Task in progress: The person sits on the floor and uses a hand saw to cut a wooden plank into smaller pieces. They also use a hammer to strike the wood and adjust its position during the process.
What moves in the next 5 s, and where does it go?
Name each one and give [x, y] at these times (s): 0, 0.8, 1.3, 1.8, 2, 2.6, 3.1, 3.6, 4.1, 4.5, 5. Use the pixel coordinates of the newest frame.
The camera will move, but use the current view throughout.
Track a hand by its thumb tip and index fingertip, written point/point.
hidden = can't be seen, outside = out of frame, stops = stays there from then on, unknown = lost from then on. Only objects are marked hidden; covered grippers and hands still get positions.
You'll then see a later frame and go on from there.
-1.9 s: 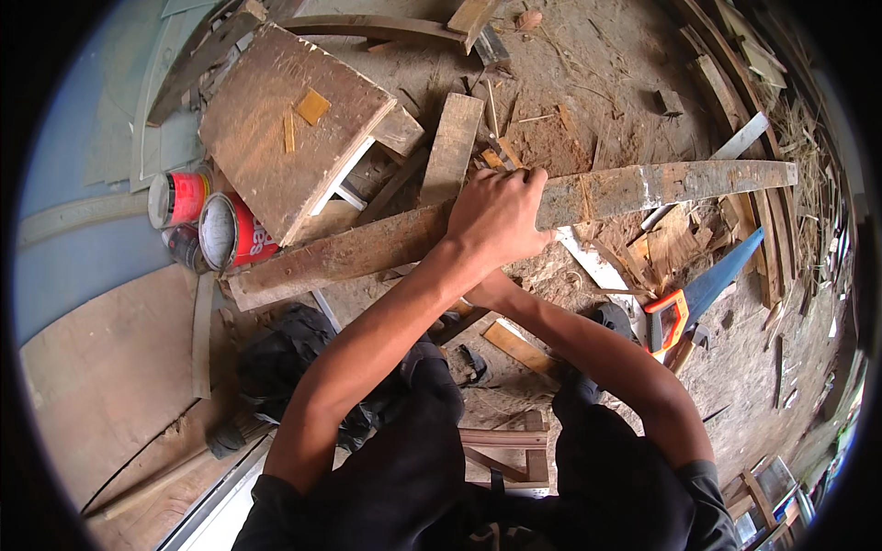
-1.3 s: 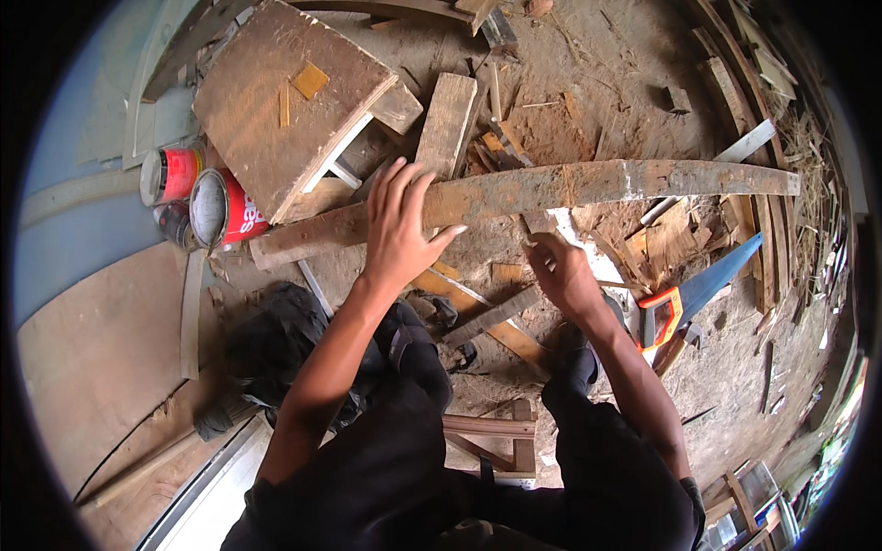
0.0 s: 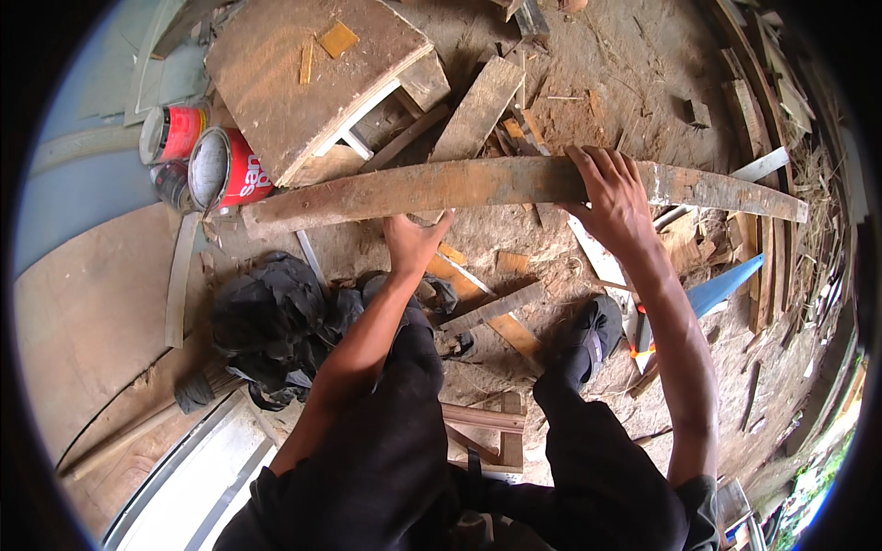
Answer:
long weathered wooden plank: [531, 180] [558, 182] [607, 179] [621, 196] [591, 187] [599, 185] [596, 175] [594, 186] [598, 187] [602, 184] [601, 179]
short pale wooden board: [469, 124] [482, 141] stops
hand saw with orange handle: [703, 298] [703, 298] [703, 298] [703, 298] [703, 298] [697, 303] [696, 303] [696, 303] [696, 303] [695, 298] [769, 405]
claw hammer with wooden handle: hidden hidden hidden hidden [738, 372] [738, 372] [702, 367] [678, 364] [673, 372] stops
left hand: [452, 208]/[421, 187] [429, 254]/[390, 230] [471, 210]/[435, 157] [459, 212]/[427, 159] [454, 209]/[430, 157] [486, 209]/[484, 154] [472, 206]/[475, 151] [494, 207]/[490, 150] [503, 206]/[488, 147] [504, 203]/[492, 146] [512, 210]/[497, 133]
right hand: [567, 204]/[572, 144] [573, 208]/[602, 141] [658, 211]/[693, 165] [674, 223]/[694, 186] [669, 245]/[705, 218] [669, 308]/[678, 303] [658, 354]/[659, 359] [624, 351]/[651, 348] [637, 334]/[668, 337] [625, 316]/[652, 307] [736, 443]/[717, 443]

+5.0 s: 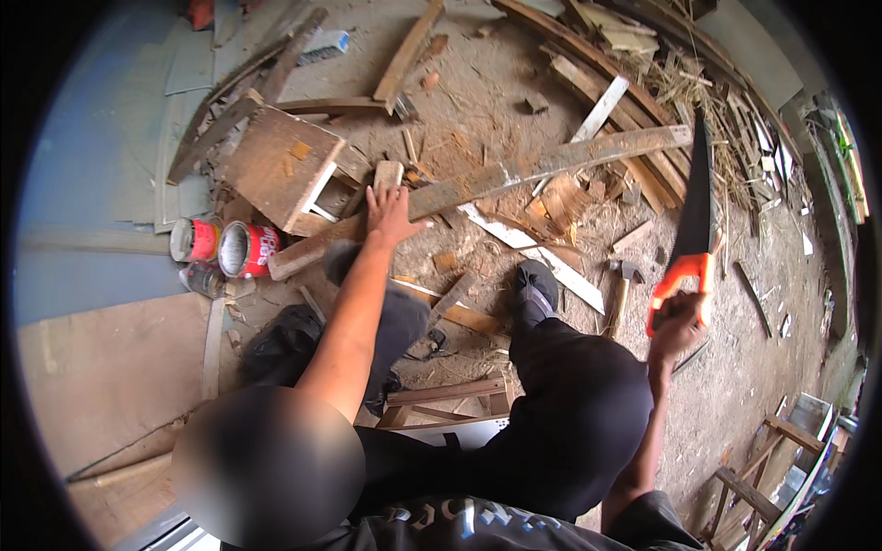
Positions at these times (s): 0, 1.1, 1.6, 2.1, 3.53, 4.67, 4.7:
long weathered wooden plank: [478, 183] [465, 189] [465, 189] [462, 193] [456, 193] [466, 196] [465, 194]
hand saw with orange handle: [692, 234] [481, 254] [490, 256] [489, 253] [466, 200] [495, 262] [494, 256]
left hand: [429, 228]/[402, 186] [437, 176]/[424, 192] [435, 178]/[420, 196] stops
right hand: [695, 288]/[676, 302] [494, 307]/[500, 327] [504, 320]/[512, 336] [507, 312]/[510, 304] [485, 242]/[491, 245] [518, 334]/[517, 332] [512, 316]/[512, 316]

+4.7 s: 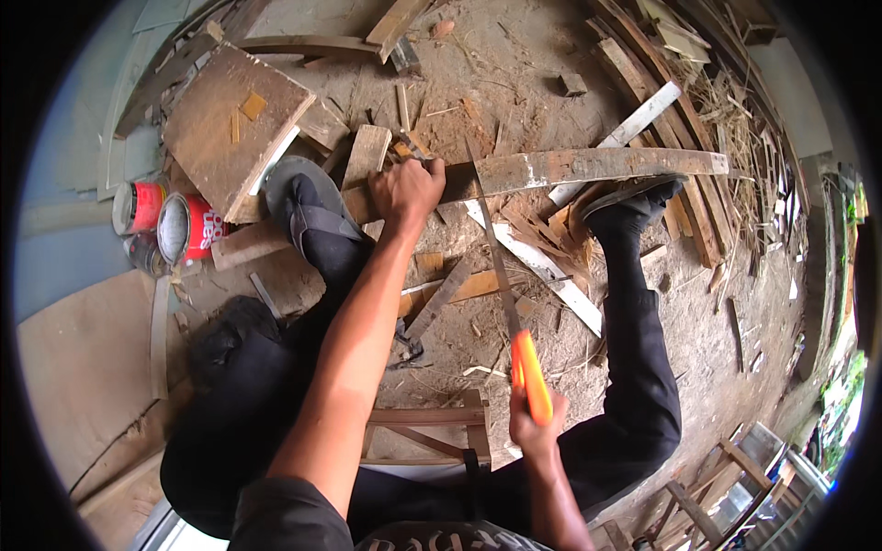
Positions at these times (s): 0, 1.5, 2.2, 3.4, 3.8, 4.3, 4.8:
long weathered wooden plank: [466, 180] [455, 172] [478, 164] [479, 184] [476, 187] stops
hand saw with orange handle: [504, 289] [484, 181] [477, 210] [483, 220] [488, 210] [501, 244] [493, 166]
left hand: [435, 163]/[412, 179] [433, 158]/[414, 177] [426, 154]/[402, 167] [433, 168]/[413, 178] [435, 167]/[413, 175] [448, 163]/[426, 169] [451, 170]/[433, 175]
right hand: [510, 357]/[509, 355] [507, 258]/[508, 270] [472, 271]/[474, 268] [475, 288]/[476, 298] [481, 285]/[482, 296] [512, 334]/[507, 343] [499, 258]/[502, 251]

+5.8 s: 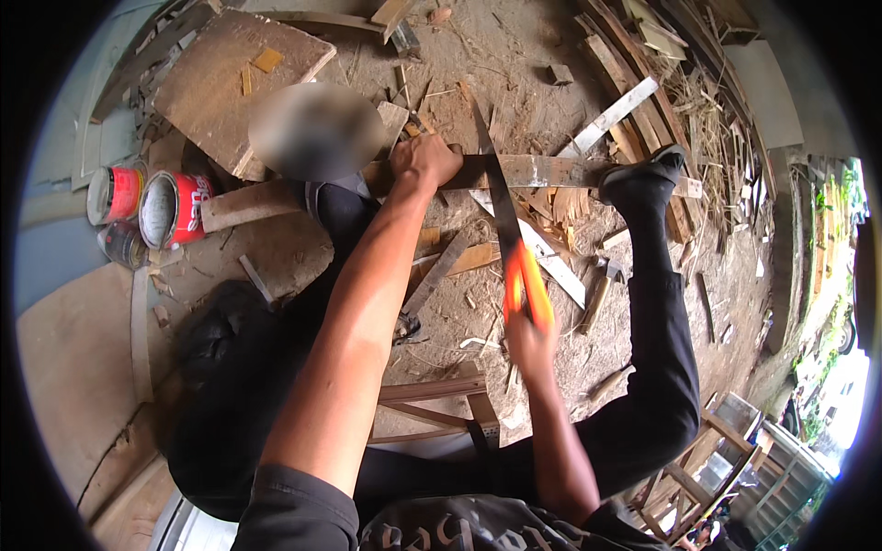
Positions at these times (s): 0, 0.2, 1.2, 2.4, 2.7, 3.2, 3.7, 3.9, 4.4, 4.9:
long weathered wooden plank: [466, 171] [482, 170] [482, 168] [496, 169] [492, 169] [494, 168] [488, 171] stops
hand saw with orange handle: [504, 214] [514, 178] [503, 200] [517, 159] [510, 218] [509, 144] [512, 164] [528, 273] [512, 176] [506, 167]
right hand: [515, 299]/[515, 274] [524, 261]/[524, 243] [508, 282]/[506, 296] [510, 232]/[511, 247] [512, 301]/[509, 309] [510, 250]/[508, 264] [510, 242]/[508, 261] [530, 349]/[522, 342] [515, 263]/[511, 281] [504, 248]/[503, 268]

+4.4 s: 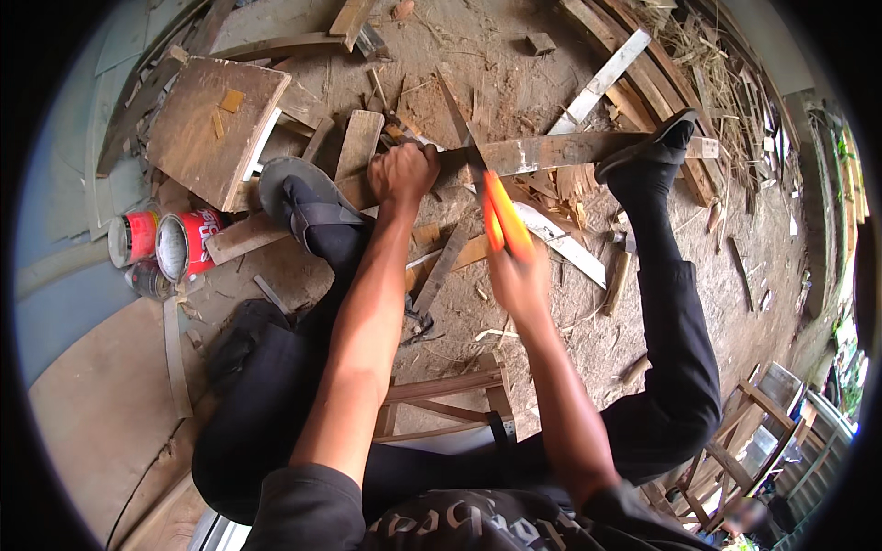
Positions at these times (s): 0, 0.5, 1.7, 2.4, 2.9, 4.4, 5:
hand saw with orange handle: [480, 165] [471, 155] [472, 153] [560, 298] [540, 273] [517, 317] [517, 317]
claw hammer with wooden handle: [617, 274] [617, 274] [617, 274] [617, 274] [617, 274] [520, 259] [696, 193]
left hand: [428, 146]/[411, 162] [424, 153]/[411, 167] [423, 146]/[411, 161] [470, 233]/[466, 198] [430, 298]/[423, 279] [305, 256]/[299, 241] [301, 257]/[296, 242]
right hand: [493, 256]/[493, 274] [481, 242]/[484, 262] [476, 239]/[479, 249] [521, 359]/[528, 355] [508, 344]/[511, 334] [514, 267]/[518, 272] [631, 165]/[640, 168]

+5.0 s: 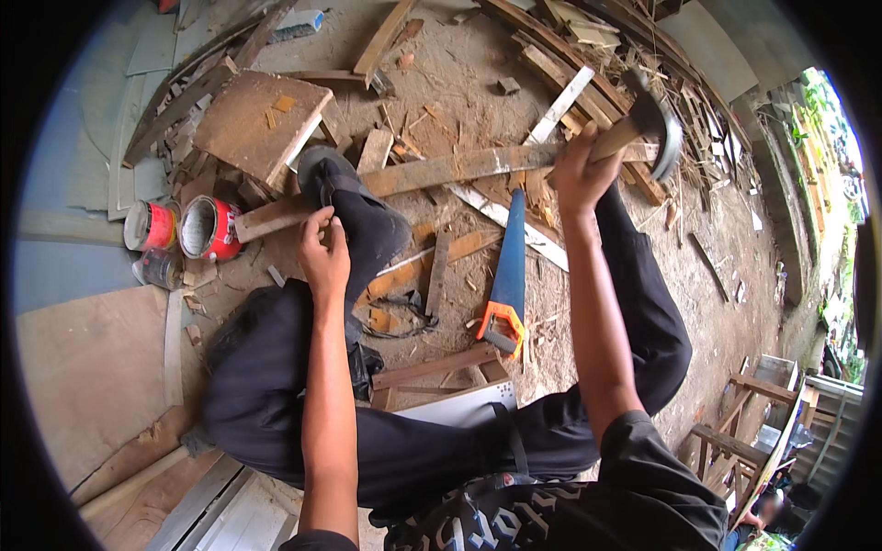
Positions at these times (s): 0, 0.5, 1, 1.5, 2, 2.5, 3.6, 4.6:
claw hammer with wooden handle: [617, 135] [607, 71] [573, 109] [572, 140] [558, 179] [511, 228] [508, 246] [476, 192]
left hand: [337, 219]/[334, 209] [347, 218]/[342, 208] [352, 216]/[348, 206] [355, 214]/[351, 204] [357, 214]/[353, 205] [361, 214]/[356, 205] [365, 213]/[360, 204] [369, 214]/[363, 205]
right hand: [576, 135]/[584, 138] [586, 95]/[565, 105] [568, 128]/[554, 148] [575, 135]/[563, 159] [562, 179]/[557, 197] [509, 228]/[505, 249] [509, 245]/[511, 264] [475, 213]/[488, 212]

